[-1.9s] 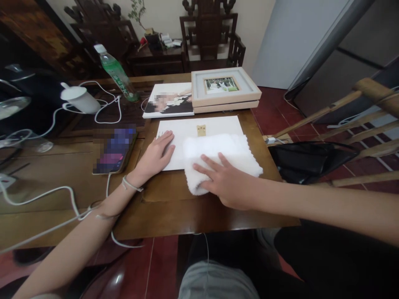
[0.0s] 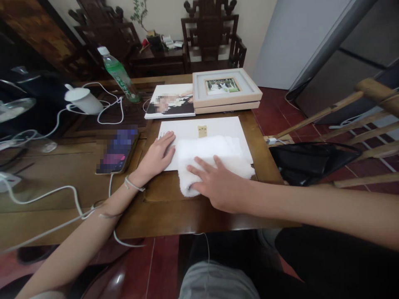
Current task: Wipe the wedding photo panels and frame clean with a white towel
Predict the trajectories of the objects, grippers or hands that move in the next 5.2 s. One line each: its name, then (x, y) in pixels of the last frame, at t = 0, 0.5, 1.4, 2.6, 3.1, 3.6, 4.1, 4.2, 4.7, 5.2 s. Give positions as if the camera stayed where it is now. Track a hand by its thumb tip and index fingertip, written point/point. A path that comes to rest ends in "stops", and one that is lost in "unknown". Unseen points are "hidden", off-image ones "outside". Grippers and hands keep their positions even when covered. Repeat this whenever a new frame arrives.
white towel: (214, 164) (210, 128) (208, 132) (206, 129) (209, 163) (204, 126) (209, 158) (210, 155) (205, 136) (207, 149)
right hand: (210, 187)/(190, 186) (210, 144)/(192, 145) (208, 148)/(189, 149) (200, 146)/(183, 144) (205, 184)/(187, 185) (199, 142)/(183, 141) (201, 177)/(187, 180) (201, 174)/(188, 177) (201, 155)/(183, 152) (205, 169)/(187, 170)

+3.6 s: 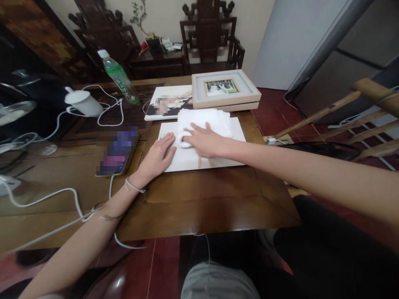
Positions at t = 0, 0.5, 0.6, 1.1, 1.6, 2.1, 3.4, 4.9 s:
white towel: (204, 127) (209, 158) (210, 156) (205, 137) (207, 150) (207, 138) (207, 149) (206, 130)
right hand: (199, 143)/(183, 142) (201, 178)/(187, 181) (201, 174)/(188, 177) (201, 156)/(183, 153) (206, 170)/(188, 171) (204, 157)/(185, 155) (206, 171)/(188, 170) (206, 146)/(188, 147)

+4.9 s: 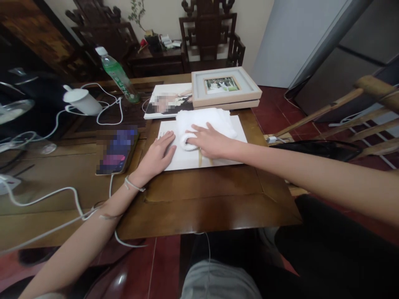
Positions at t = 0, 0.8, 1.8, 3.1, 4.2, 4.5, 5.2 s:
white towel: (206, 128) (210, 138) (213, 134) (231, 133) (240, 144) (239, 139) (240, 145)
right hand: (206, 145)/(188, 145) (212, 155)/(192, 157) (214, 151)/(194, 151) (231, 153)/(212, 151) (239, 166)/(220, 162) (239, 158)/(220, 158) (240, 167)/(222, 165)

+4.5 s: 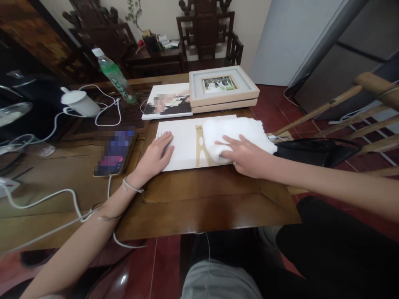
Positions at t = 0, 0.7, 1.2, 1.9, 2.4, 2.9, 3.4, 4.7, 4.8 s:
white towel: (237, 139) (239, 144) (233, 132) (238, 146) (233, 127) (236, 139) (233, 132) (236, 144) (236, 142)
right hand: (238, 158)/(219, 157) (239, 166)/(221, 164) (233, 148)/(216, 148) (236, 169)/(218, 166) (230, 145)/(214, 143) (232, 162)/(216, 158) (232, 152)/(213, 148) (234, 167)/(218, 164) (234, 164)/(218, 161)

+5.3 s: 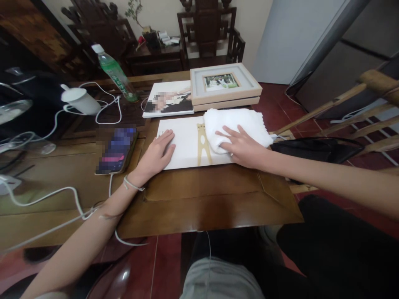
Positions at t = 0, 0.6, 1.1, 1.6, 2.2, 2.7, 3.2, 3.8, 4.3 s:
white towel: (237, 130) (237, 138) (238, 140) (236, 135) (238, 143) (237, 134) (237, 139) (238, 139) (232, 129)
right hand: (235, 151)/(218, 148) (239, 159)/(221, 158) (236, 163)/(219, 160) (237, 156)/(220, 155) (235, 164)/(219, 161) (235, 155)/(216, 150) (235, 161)/(218, 158) (235, 161)/(217, 157) (228, 147)/(211, 145)

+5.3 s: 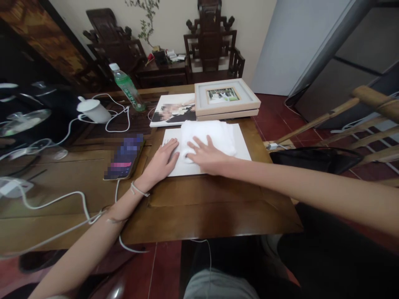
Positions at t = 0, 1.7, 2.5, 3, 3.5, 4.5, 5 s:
white towel: (208, 140) (187, 151) (183, 130) (207, 136) (238, 143) (241, 133) (201, 126)
left hand: (179, 153)/(182, 143) (154, 136)/(164, 130) (176, 151)/(181, 146) (177, 151)/(180, 144) stops
right hand: (202, 160)/(187, 157) (184, 172)/(172, 174) (170, 134)/(163, 135) unknown

